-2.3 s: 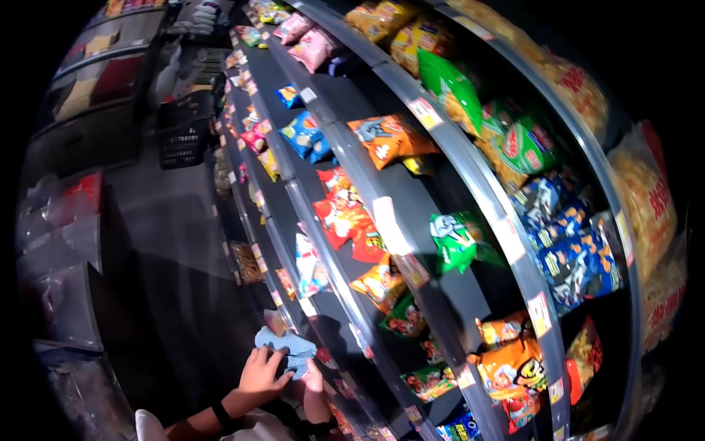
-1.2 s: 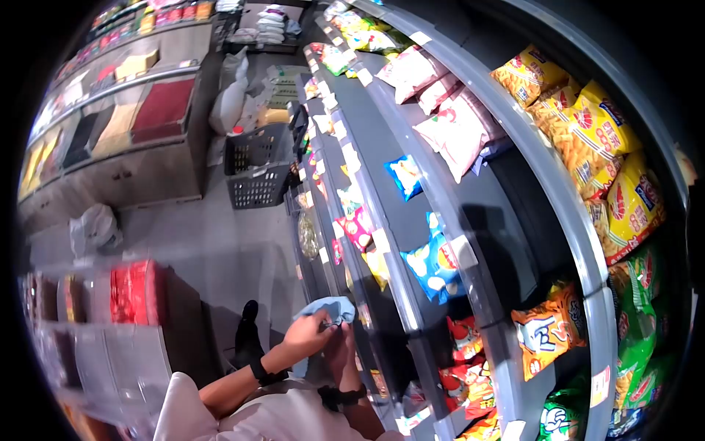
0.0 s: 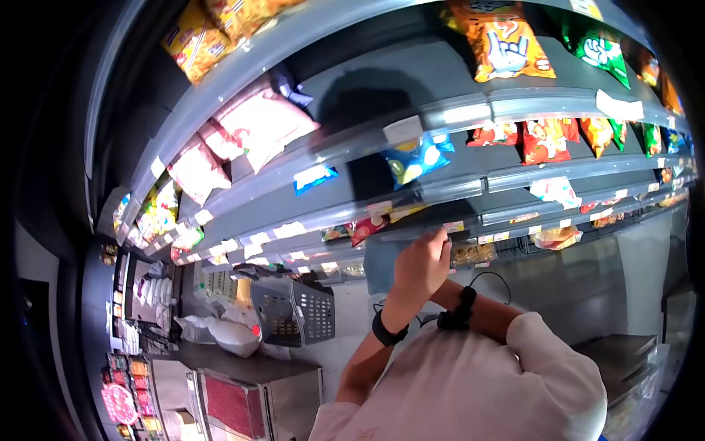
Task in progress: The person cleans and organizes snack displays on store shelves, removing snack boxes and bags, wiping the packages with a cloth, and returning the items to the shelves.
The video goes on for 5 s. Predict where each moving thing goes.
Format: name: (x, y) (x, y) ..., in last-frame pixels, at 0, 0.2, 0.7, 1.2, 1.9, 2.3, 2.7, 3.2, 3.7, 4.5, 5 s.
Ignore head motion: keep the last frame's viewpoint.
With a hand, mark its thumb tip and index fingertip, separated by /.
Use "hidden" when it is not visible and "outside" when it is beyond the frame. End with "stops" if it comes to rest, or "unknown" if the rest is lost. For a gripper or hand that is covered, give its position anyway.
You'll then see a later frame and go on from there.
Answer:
light blue cleaning cloth: (382, 265) (465, 254) (532, 236) (546, 234) (553, 238) (536, 248) (509, 260) (503, 283) (513, 250) (455, 232) (483, 227)
blue Lay's chip bag: (418, 158) (418, 158) (424, 156) (399, 158) (404, 193) (464, 263) (476, 292) (456, 317) (469, 301) (434, 259) (463, 252)
left hand: (448, 242)/(442, 240) (441, 210)/(431, 198) (426, 139)/(387, 133) (392, 146)/(363, 139) (395, 193)/(390, 184) (460, 262)/(456, 247) (465, 276)/(472, 270) (425, 315)/(436, 303) (431, 294)/(446, 284) (437, 256)/(448, 272) (437, 241)/(448, 258)
right hand: (403, 265)/(387, 261) (460, 240)/(439, 232) (518, 243)/(520, 219) (548, 226)/(545, 212) (543, 242)/(541, 228) (518, 256)/(521, 214) (496, 273)/(491, 241) (499, 305)/(480, 286) (500, 270)/(488, 248) (467, 269)/(452, 251) (482, 260)/(469, 241)

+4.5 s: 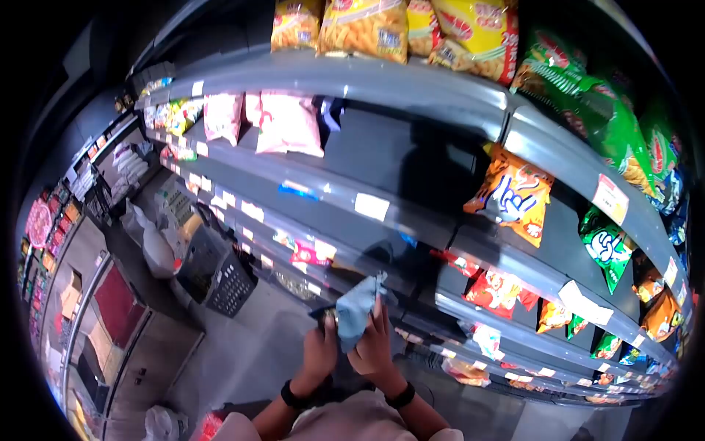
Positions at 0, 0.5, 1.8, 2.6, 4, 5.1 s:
light blue cleaning cloth: (357, 309) (383, 321) (394, 347) (386, 319) (328, 313) (210, 266)
blue Lay's chip bag: (329, 316) (357, 328) (364, 327) (350, 299) (385, 232) (385, 232)
left hand: (330, 315)/(332, 333) (340, 305)/(342, 324) (335, 300)/(338, 318) (322, 298)/(345, 302) (328, 334)/(323, 313) (209, 254)/(210, 252)
right hand: (346, 342)/(343, 320) (365, 345)/(365, 323) (395, 341)/(388, 332) (373, 365)/(373, 349) (344, 332)/(336, 328) (208, 262)/(207, 263)

